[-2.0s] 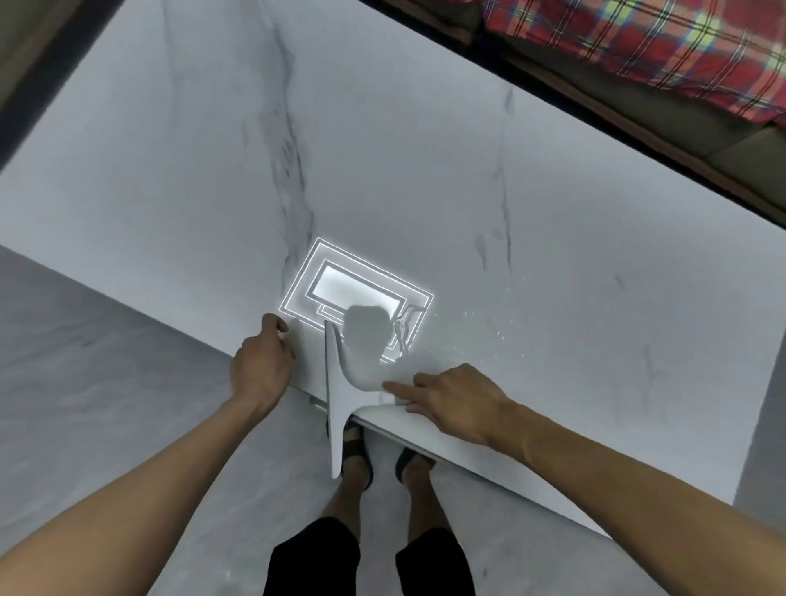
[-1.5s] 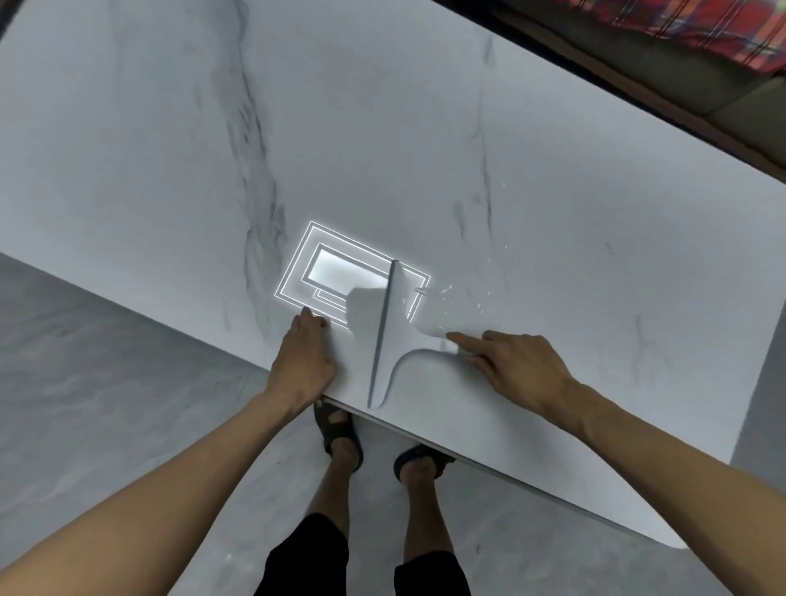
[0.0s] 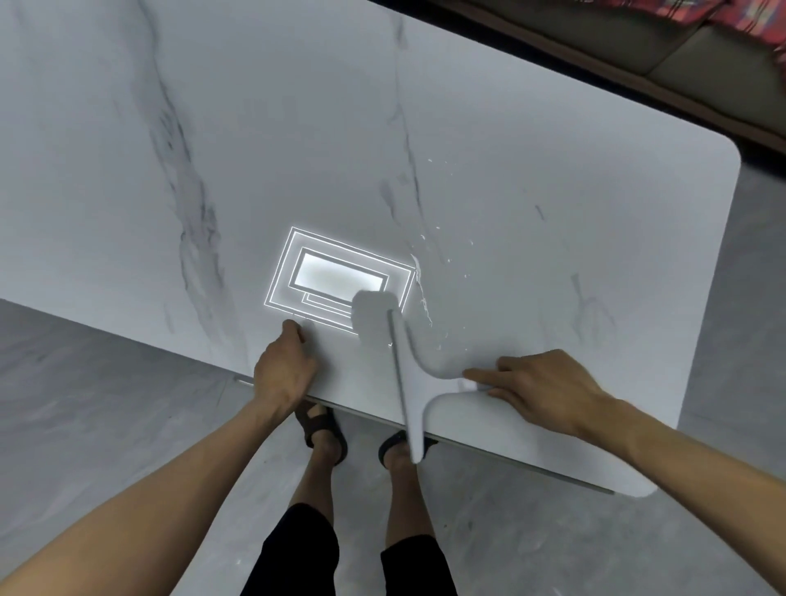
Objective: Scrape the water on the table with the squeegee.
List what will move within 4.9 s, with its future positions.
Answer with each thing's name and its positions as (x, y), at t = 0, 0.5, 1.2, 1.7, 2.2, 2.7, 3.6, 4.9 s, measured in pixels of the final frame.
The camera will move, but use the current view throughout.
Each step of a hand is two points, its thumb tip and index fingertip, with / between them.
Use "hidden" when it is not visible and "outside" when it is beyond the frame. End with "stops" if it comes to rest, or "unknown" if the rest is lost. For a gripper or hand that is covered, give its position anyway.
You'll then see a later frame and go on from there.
white squeegee: (435, 386) (326, 351) (432, 404) (510, 278) (507, 49) (503, 170) (550, 171) (649, 143)
left hand: (292, 358)/(293, 341) (265, 359)/(264, 343) (344, 363)/(342, 343) (355, 325)/(354, 316) (369, 214)/(369, 205) (365, 198)/(360, 205) (373, 202)/(367, 200) (483, 210)/(466, 200)
right hand: (478, 391)/(458, 377) (365, 345)/(344, 331) (488, 398)/(463, 389) (570, 283)/(544, 272) (517, 71)/(513, 62) (544, 201)/(526, 172) (580, 188)/(570, 164) (660, 180)/(663, 155)

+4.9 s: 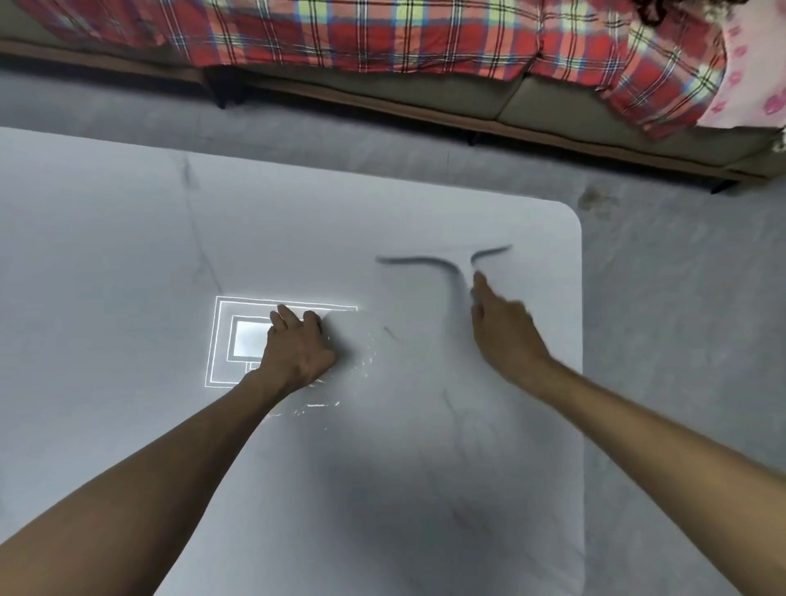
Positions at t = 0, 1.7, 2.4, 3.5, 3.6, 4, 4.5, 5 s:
white squeegee: (462, 263) (529, 316) (412, 302) (311, 390) (356, 404) (398, 447) outside (348, 501)
left hand: (327, 345)/(307, 334) (328, 336)/(306, 334) (229, 423)/(229, 420) (197, 558)/(194, 529) (209, 567)/(204, 537) (204, 563)/(201, 541) (142, 587)/(133, 578) (228, 562)/(234, 550)
right hand: (480, 304)/(481, 270) (523, 368)/(530, 336) (420, 368)/(430, 311) (383, 429)/(350, 393) (426, 444)/(390, 408) (459, 496)/(440, 451) (280, 578)/(234, 577) (401, 513)/(379, 482)

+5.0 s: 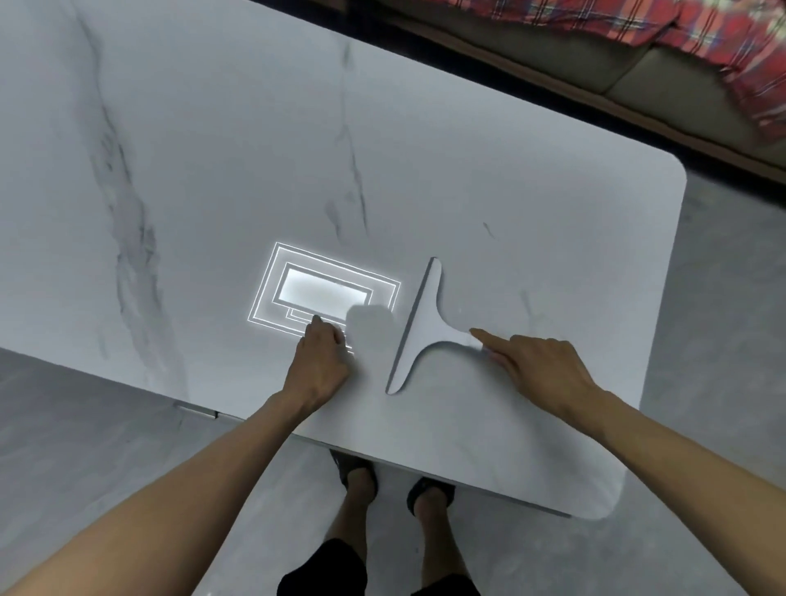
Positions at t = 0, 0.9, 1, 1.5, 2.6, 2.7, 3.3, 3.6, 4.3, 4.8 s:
white squeegee: (443, 332) (299, 419) (343, 413) (498, 426) (418, 386) (428, 394) (205, 359) (389, 367) (426, 453) (470, 471)
left hand: (331, 360)/(339, 350) (256, 396)/(252, 381) (272, 406)/(271, 385) (354, 404)/(354, 389) (267, 404)/(267, 385) (256, 399)/(255, 379) (170, 391)/(164, 376) (272, 387)/(274, 369) (363, 439)/(364, 414) (374, 444)/(372, 422)
right hand: (493, 345)/(473, 324) (367, 429)/(338, 411) (399, 422)/(371, 404) (552, 438)/(524, 412) (472, 395)/(449, 371) (471, 407)/(446, 383) (261, 344)/(237, 334) (441, 382)/(421, 359) (504, 453)/(471, 438) (525, 459)/(502, 453)

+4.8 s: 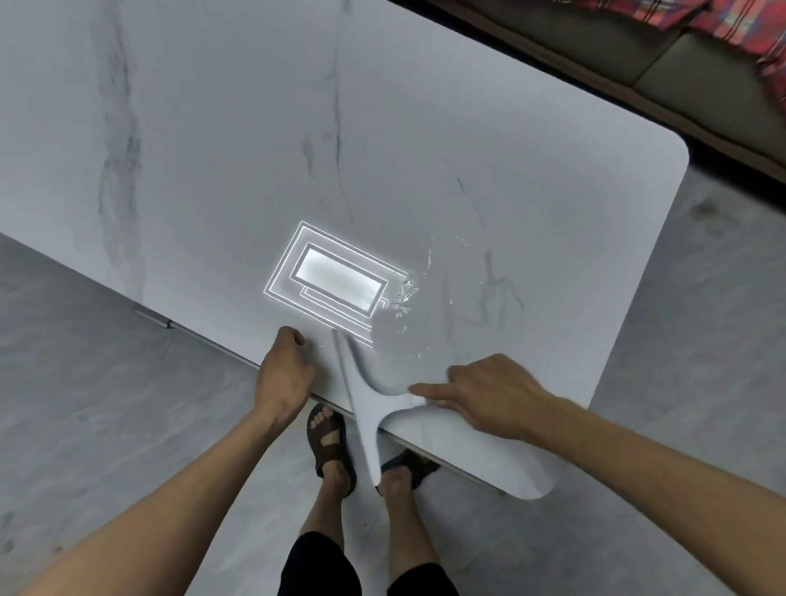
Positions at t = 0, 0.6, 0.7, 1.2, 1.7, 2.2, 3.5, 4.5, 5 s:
white squeegee: (384, 404) (442, 316) (472, 319) (388, 392) (516, 387) (367, 315) (568, 220) (616, 265) (429, 234)
left hand: (298, 365)/(300, 344) (336, 362)/(338, 339) (347, 359)/(351, 341) (326, 343)/(325, 326) (359, 349)/(362, 330) (326, 268)/(323, 257) (417, 259)/(410, 254) (396, 279)/(396, 278) (353, 374)/(353, 360)
right hand: (443, 403)/(422, 394) (495, 318)/(473, 305) (530, 329)/(507, 311) (450, 411)/(423, 387) (573, 402)/(554, 388) (423, 297)/(388, 295) (592, 269)/(595, 243) (616, 277)/(622, 262) (461, 267)/(448, 239)

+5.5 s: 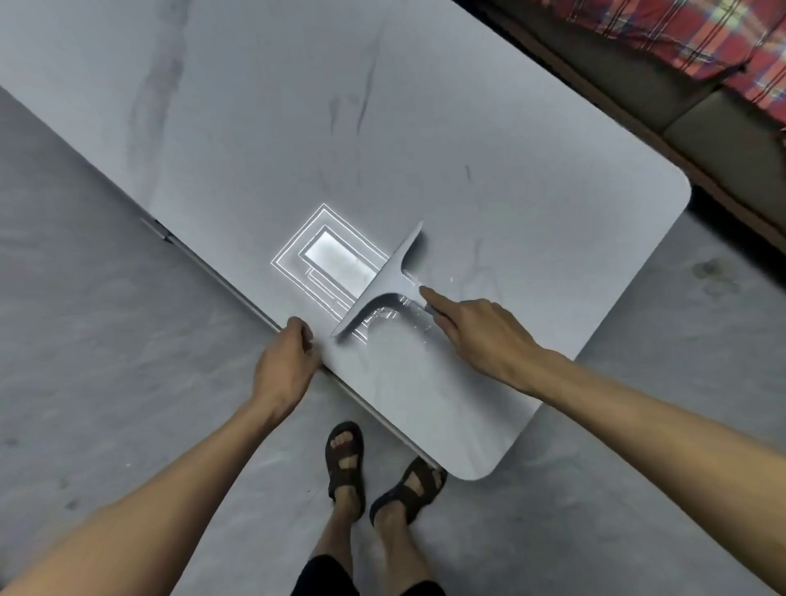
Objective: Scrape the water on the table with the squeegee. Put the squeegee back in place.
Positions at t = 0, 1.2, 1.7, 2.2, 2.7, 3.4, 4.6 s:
white squeegee: (398, 283) (260, 274) (423, 343) (502, 365) (550, 384) hidden outside
left hand: (308, 347)/(303, 341) (214, 325)/(202, 307) (318, 360)/(322, 339) (343, 371)/(345, 358) (340, 416)/(338, 392) unknown
right hand: (427, 313)/(410, 289) (294, 282)/(281, 272) (468, 372)/(452, 345) (548, 431)/(541, 388) (561, 454)/(530, 458) unknown

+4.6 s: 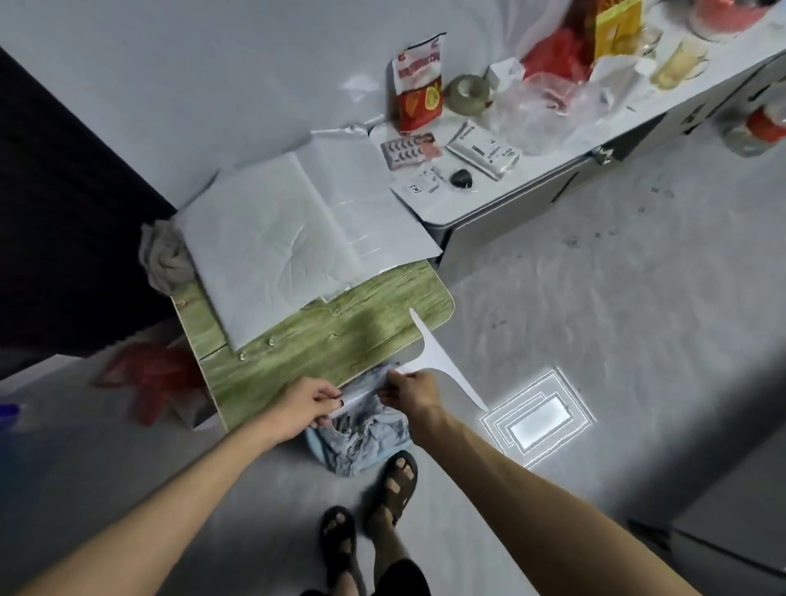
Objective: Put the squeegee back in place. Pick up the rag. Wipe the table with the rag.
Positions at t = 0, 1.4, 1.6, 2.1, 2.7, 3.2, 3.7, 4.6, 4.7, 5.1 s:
white squeegee: (427, 360) (378, 305) (378, 305) (378, 305) hidden hidden hidden hidden hidden hidden
blue-grey rag: (361, 433) (363, 422) (360, 421) (395, 437) outside hidden outside outside outside outside
left hand: (334, 400)/(339, 396) (339, 421)/(339, 414) (342, 421)/(343, 410) (374, 443)/(379, 419) outside outside outside outside outside outside
right hand: (388, 374)/(385, 382) (381, 377)/(385, 378) (374, 393)/(377, 397) (408, 434)/(411, 427) outside unknown

